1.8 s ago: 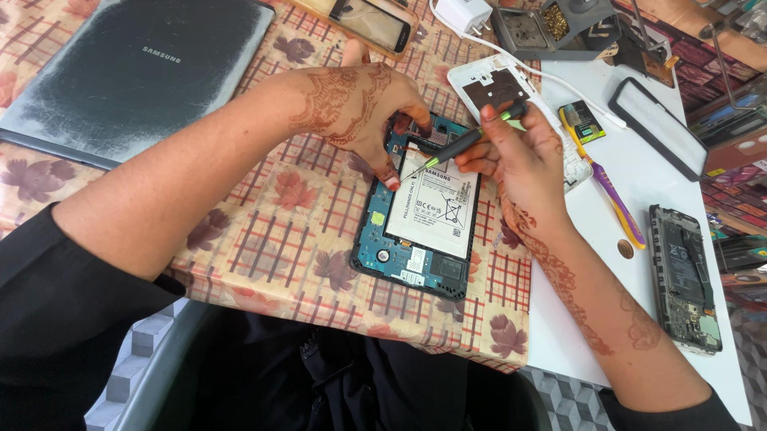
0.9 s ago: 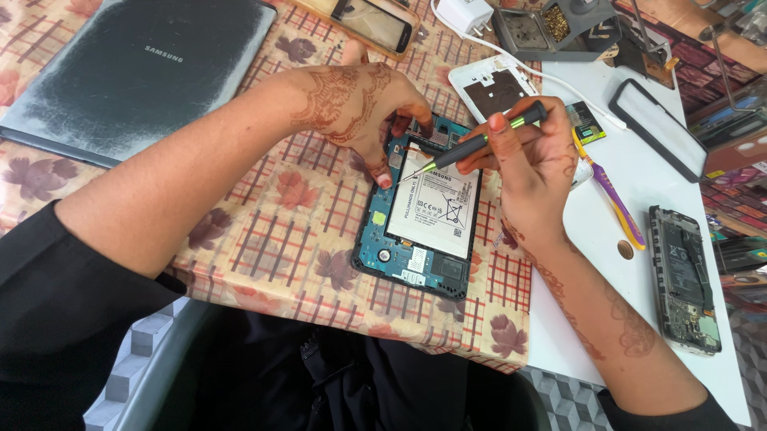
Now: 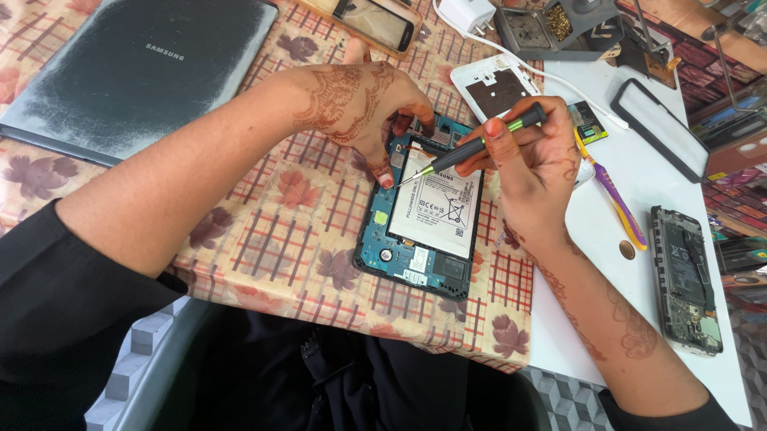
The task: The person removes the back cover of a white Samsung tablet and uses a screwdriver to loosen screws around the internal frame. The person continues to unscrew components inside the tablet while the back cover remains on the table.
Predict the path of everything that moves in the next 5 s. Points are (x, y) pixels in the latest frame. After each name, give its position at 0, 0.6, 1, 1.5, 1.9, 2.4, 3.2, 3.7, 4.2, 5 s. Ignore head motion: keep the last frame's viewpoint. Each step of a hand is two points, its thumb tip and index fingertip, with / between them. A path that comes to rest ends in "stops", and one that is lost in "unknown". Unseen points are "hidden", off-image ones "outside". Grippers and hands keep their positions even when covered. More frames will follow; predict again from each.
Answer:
black and green precision screwdriver: (479, 144) (491, 137) (528, 110) (527, 106) (513, 106) (500, 110) (501, 111) (503, 111) (520, 93) (504, 68)
left hand: (379, 192)/(423, 126) (372, 182)/(420, 109) (373, 191)/(405, 81) (371, 196)/(392, 111) (372, 194)/(395, 110) (370, 201)/(396, 108) (369, 200)/(402, 103) (369, 199)/(413, 109) (370, 205)/(413, 116) (367, 204)/(406, 118)
right hand: (495, 127)/(512, 121) (512, 117)/(532, 112) (562, 92)/(568, 95) (566, 90)/(568, 97) (545, 95)/(553, 100) (527, 98)/(534, 102) (526, 100)/(536, 104) (528, 97)/(539, 101) (539, 69)/(527, 77) (480, 72)/(579, 30)

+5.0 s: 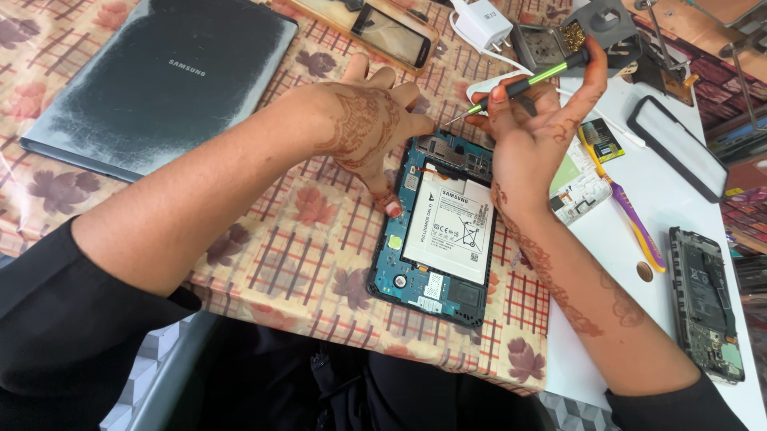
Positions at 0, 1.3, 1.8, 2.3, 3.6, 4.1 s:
black and green precision screwdriver: (520, 86) (469, 75) (499, 73) (503, 79) (480, 79) (472, 82)
right hand: (496, 90)/(598, 50) (456, 86)/(503, 29) (483, 77)/(551, 38) (487, 86)/(560, 43) (457, 83)/(518, 46) (446, 98)/(509, 45)

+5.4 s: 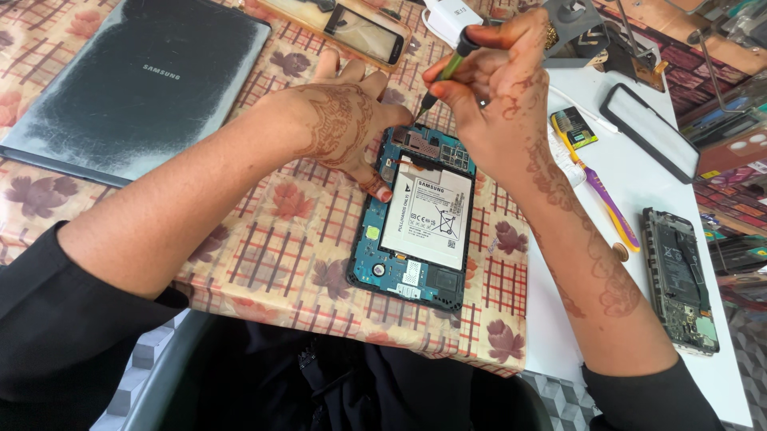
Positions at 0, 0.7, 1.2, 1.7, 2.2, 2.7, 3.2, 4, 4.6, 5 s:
black and green precision screwdriver: (447, 72) (458, 74) (474, 74) (449, 89) (445, 97) (446, 94) (539, 78) (534, 92) stops
left hand: (376, 210)/(404, 121) (375, 210)/(405, 121) (335, 100)/(353, 64) (320, 112)/(340, 74) (324, 113)/(348, 69) (335, 107)/(348, 68) (397, 75)/(411, 53) (404, 95)/(421, 85) stops
right hand: (434, 81)/(483, 41) (441, 86)/(507, 33) (459, 72)/(525, 43) (450, 80)/(486, 57) (444, 90)/(476, 64) (446, 88)/(481, 64) (548, 57)/(579, 35) (541, 77)/(566, 55) stops

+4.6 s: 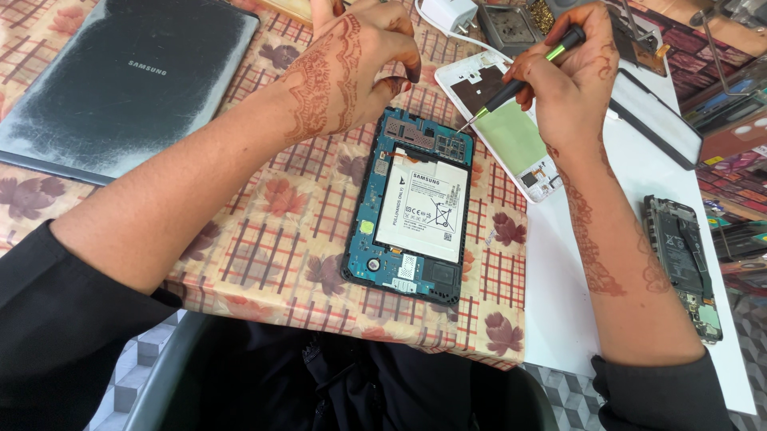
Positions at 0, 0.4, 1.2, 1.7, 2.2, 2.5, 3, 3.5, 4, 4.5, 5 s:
black and green precision screwdriver: (525, 80) (526, 78) (527, 80) (513, 86) (520, 84) (512, 91) (526, 80) stops
left hand: (393, 87)/(407, 79) (392, 88)/(407, 76) (395, 90)/(410, 77) (437, 150)/(437, 138) (437, 157)/(435, 151) (444, 155)/(436, 146) (444, 151)/(435, 142) (442, 145)/(435, 137) (417, 129)/(420, 114) stops
right hand: (532, 63)/(557, 41) (537, 63)/(558, 42) (536, 66)/(559, 42) (517, 67)/(541, 42) (522, 65)/(546, 37) (513, 75)/(536, 48) (528, 62)/(556, 40) (543, 63)/(568, 36) (540, 62)/(565, 38) stops

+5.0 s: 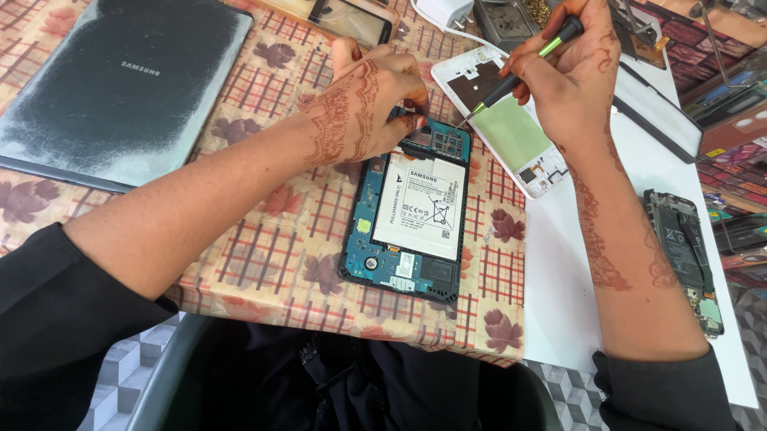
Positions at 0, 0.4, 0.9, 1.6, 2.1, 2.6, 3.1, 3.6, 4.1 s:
black and green precision screwdriver: (523, 72) (521, 71) (521, 62) (512, 68) (512, 68) (508, 68) (493, 61) (486, 65) (488, 67)
left hand: (412, 128)/(414, 114) (412, 129)/(414, 114) (414, 128)/(413, 117) (423, 154)/(434, 129) (423, 155)/(435, 127) (425, 152)/(436, 128) (435, 143)/(441, 132) (433, 136)/(442, 131) (434, 137)/(439, 132)
right hand: (529, 60)/(554, 35) (527, 56)/(551, 34) (519, 55)/outside (509, 64)/(541, 17) (510, 62)/(534, 26) (502, 67)/(524, 28) (477, 66)/outside (486, 82)/outside (468, 86)/(502, 3)

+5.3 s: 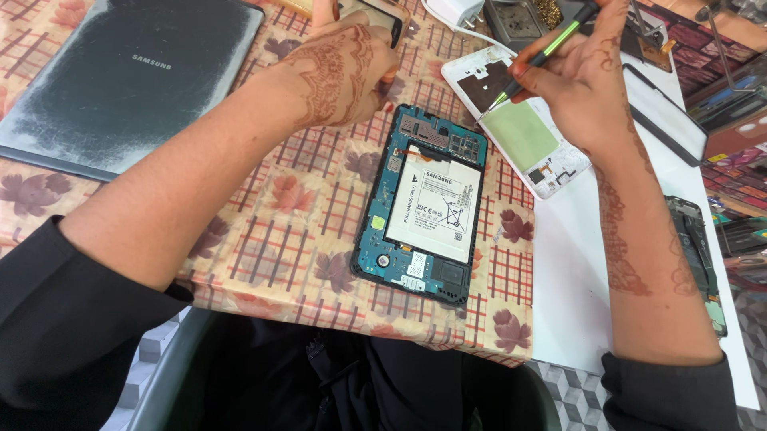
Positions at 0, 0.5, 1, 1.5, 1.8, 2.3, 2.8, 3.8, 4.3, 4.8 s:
black and green precision screwdriver: (533, 65) (553, 57) (546, 67) (507, 85) (491, 88) (508, 88) (490, 94) (480, 255) (490, 258) (488, 257)
left hand: (375, 98)/(371, 86) (429, 153)/(425, 82) (421, 194)/(435, 116) (421, 196)/(434, 137) (420, 196)/(430, 136) (415, 194)/(429, 139) (416, 202)/(428, 136) (394, 286)/(482, 176) (395, 282)/(476, 192) (397, 284)/(478, 193)
right hand: (524, 73)/outside (540, 67)/outside (530, 75)/outside (488, 95)/(540, 51) (473, 100)/(519, 63) (485, 103)/(536, 44) (460, 124)/(510, 36) (459, 292)/(529, 205) (460, 286)/(544, 215) (460, 284)/(543, 214)

